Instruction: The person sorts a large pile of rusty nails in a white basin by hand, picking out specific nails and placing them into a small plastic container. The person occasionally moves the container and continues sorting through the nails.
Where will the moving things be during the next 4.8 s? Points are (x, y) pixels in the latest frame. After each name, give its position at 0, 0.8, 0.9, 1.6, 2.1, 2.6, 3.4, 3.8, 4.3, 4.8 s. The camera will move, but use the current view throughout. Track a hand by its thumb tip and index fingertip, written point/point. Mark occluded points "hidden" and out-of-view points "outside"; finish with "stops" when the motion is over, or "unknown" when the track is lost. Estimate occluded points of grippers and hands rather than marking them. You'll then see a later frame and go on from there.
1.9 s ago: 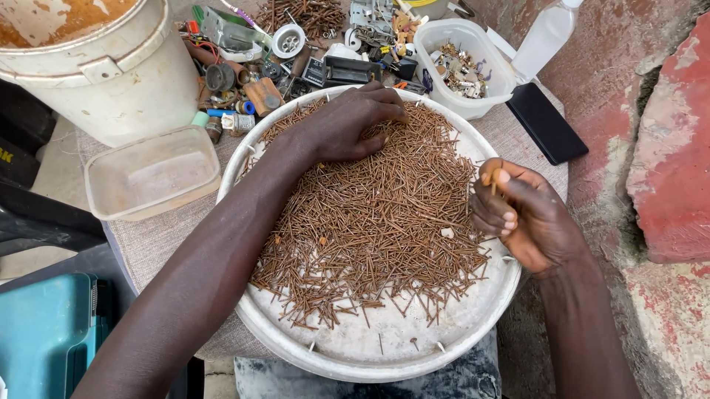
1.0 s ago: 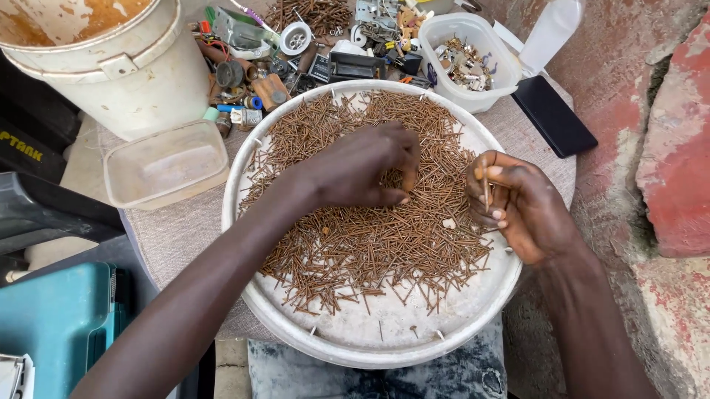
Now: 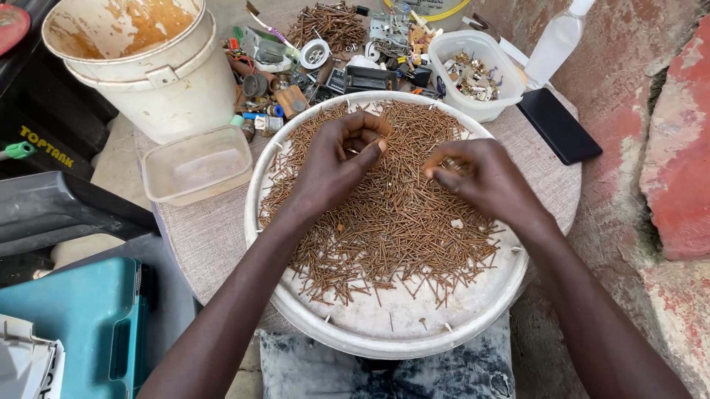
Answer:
small bunch of long rusty nails: hidden (400, 178) (392, 183) (279, 175) (210, 170) stops
small bunch of long rusty nails: hidden hidden hidden hidden hidden hidden hidden hidden (340, 181) (275, 165)
left hand: (379, 145)/(388, 136) (383, 156)/(387, 150) (373, 158)/(374, 155) (359, 208)/(360, 205) (314, 176)/(343, 169) (318, 211)/(321, 190) (328, 202)/(322, 175) (320, 194)/(322, 168) (338, 191)/(341, 180) (277, 181)/(286, 157)
right hand: (441, 175)/(431, 169) (395, 131)/(373, 166) (383, 135)/(368, 169) (187, 146)/(186, 153) (336, 143)/(303, 122) (359, 235)/(332, 204) (379, 179)/(370, 166) (366, 174)/(355, 171) (355, 182)/(349, 177) (338, 155)/(321, 156)

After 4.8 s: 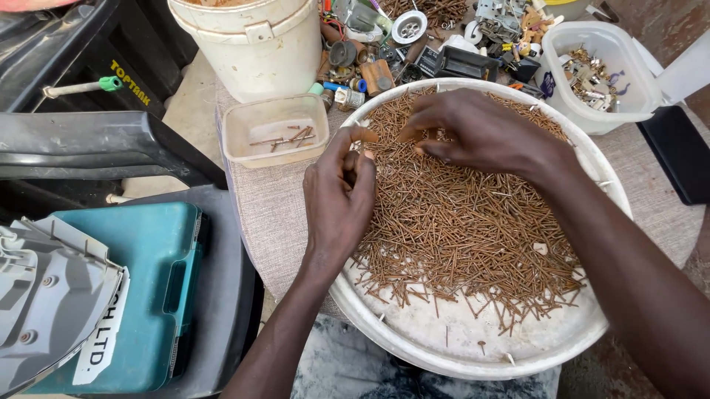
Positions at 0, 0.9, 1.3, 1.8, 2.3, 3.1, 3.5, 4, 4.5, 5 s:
small bunch of long rusty nails: (361, 149) (353, 137) (379, 155) (360, 139) (346, 130) (356, 139) (364, 142) (398, 156) (391, 163) (357, 155)
left hand: (360, 165)/(374, 141) (355, 153)/(370, 124) (374, 162)/(390, 145) (361, 154)/(369, 116) (343, 151)/(338, 98) (356, 152)/(358, 127) (361, 155)/(372, 128) (401, 161)/(409, 157) (386, 158)/(387, 147) (354, 143)/(373, 136)
right hand: (427, 148)/(408, 145) (414, 172)/(403, 166) (441, 119)/(431, 115) (406, 153)/(401, 156) (410, 153)/(395, 148) (455, 120)/(451, 127) (457, 149)/(444, 149) (407, 142)/(408, 141) (395, 126)/(393, 120) (439, 147)/(413, 137)

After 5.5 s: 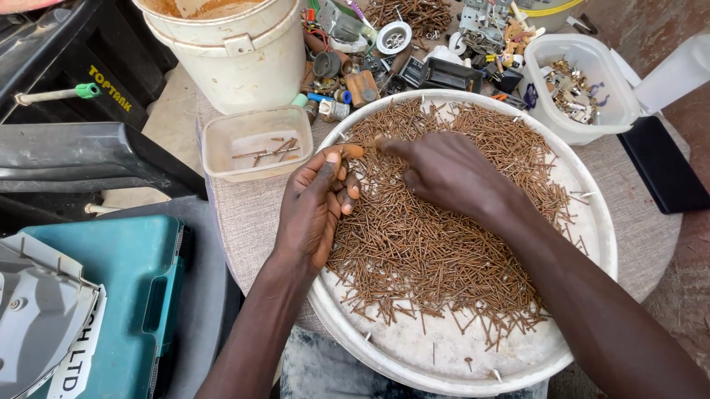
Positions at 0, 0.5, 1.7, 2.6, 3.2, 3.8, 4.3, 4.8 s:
small bunch of long rusty nails: (338, 162) (342, 159) (336, 161) (333, 159) (334, 160) (331, 160) (352, 149) (304, 105)
long rusty nail: hidden hidden (477, 103) hidden hidden (492, 97) hidden hidden
left hand: (336, 155)/(359, 147) (342, 163)/(358, 156) (328, 158)/(345, 153) (328, 159)/(345, 156) (331, 160)/(348, 156) (331, 156)/(344, 159) (342, 150)/(348, 138) (326, 175)/(335, 145)
right hand: (422, 168)/(388, 150) (457, 156)/(433, 169) (484, 58)/(468, 90) (444, 161)/(430, 152) (446, 157)/(431, 150) (484, 78)/(484, 92) (353, 138)/(340, 147) (304, 108)/(288, 114)

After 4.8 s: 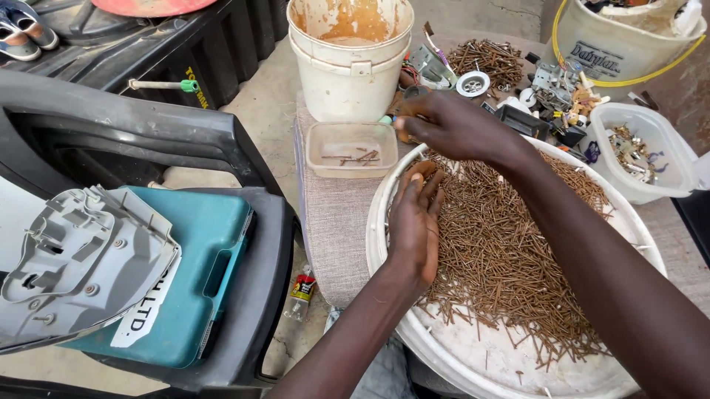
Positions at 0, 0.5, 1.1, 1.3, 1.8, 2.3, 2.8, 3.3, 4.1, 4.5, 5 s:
small bunch of long rusty nails: (399, 124) (356, 152) stops
handful of rusty nails: hidden hidden hidden hidden hidden hidden (451, 192) (441, 176) hidden hidden hidden
left hand: (418, 181)/(427, 159) (410, 181)/(414, 154) (409, 184)/(433, 155) (416, 190)/(438, 172) (443, 231)/(445, 209) (441, 213)/(441, 212) (460, 192)/(453, 191) (451, 178)/(463, 170) (432, 170)/(450, 182) (436, 161)/(445, 191) (430, 169)/(439, 179)
right hand: (408, 125)/(390, 128) (377, 132)/(355, 124) (436, 275)/(422, 216) (437, 253)/(438, 227) (527, 199)/(526, 198) (521, 228)/(510, 207) (472, 240)/(470, 234) (495, 217)/(487, 215) (429, 284)/(417, 250) (448, 256)/(445, 252) (438, 268)/(431, 259)

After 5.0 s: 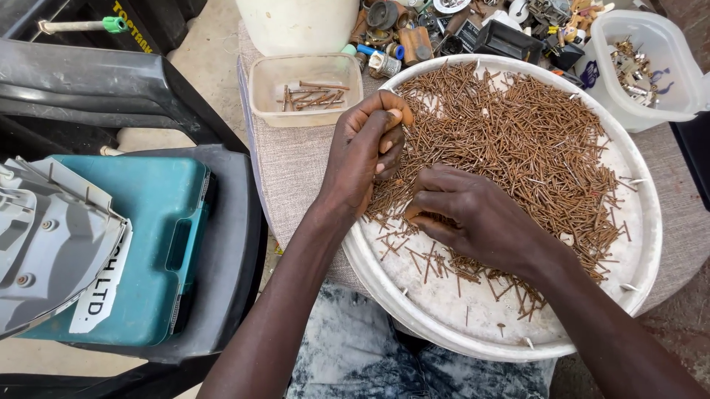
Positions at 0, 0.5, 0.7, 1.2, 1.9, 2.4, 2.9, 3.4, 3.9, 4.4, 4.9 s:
handful of rusty nails: hidden hidden hidden hidden (349, 124) (355, 129) (360, 131) (393, 150) hidden hidden hidden
left hand: (398, 111)/(409, 124) (406, 114)/(418, 128) (406, 113)/(419, 129) (419, 117)/(434, 140) (353, 87)/(364, 98) (360, 92)/(367, 108) (355, 90)/(373, 102) (384, 109)/(397, 138) (410, 103)/(437, 131) (454, 138)/(466, 137) (431, 145)/(426, 139)
right hand: (414, 228)/(406, 218) (406, 228)/(402, 224) (418, 221)/(418, 218) (446, 129)/(453, 130) (384, 212)/(374, 200) (408, 202)/(401, 204) (407, 197)/(394, 191) (447, 126)/(428, 116) (625, 62)/(506, 51) (578, 117)/(498, 43) (458, 171)/(454, 73)

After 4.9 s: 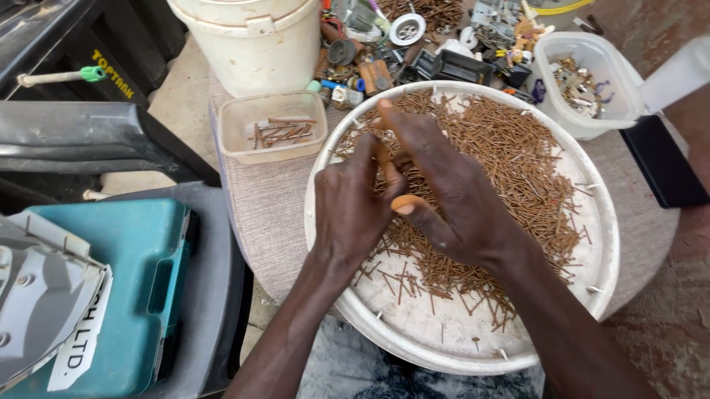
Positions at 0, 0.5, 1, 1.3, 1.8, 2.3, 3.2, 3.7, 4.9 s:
left hand: (389, 170)/(381, 166) (398, 174)/(387, 183) (354, 167)/(355, 179) (415, 161)/(436, 177) (483, 176)/(492, 192) (478, 162)/(487, 179) (508, 112)/(497, 127) (502, 105)/(496, 113) (485, 83)/(485, 93)
right hand: (398, 199)/(388, 111) (418, 206)/(398, 107) (448, 199)/(452, 126) (591, 257)/(583, 255) (543, 227)/(536, 225) (571, 200)/(567, 201) (569, 210)/(572, 195) (591, 217)/(584, 189) (602, 160)/(592, 168)

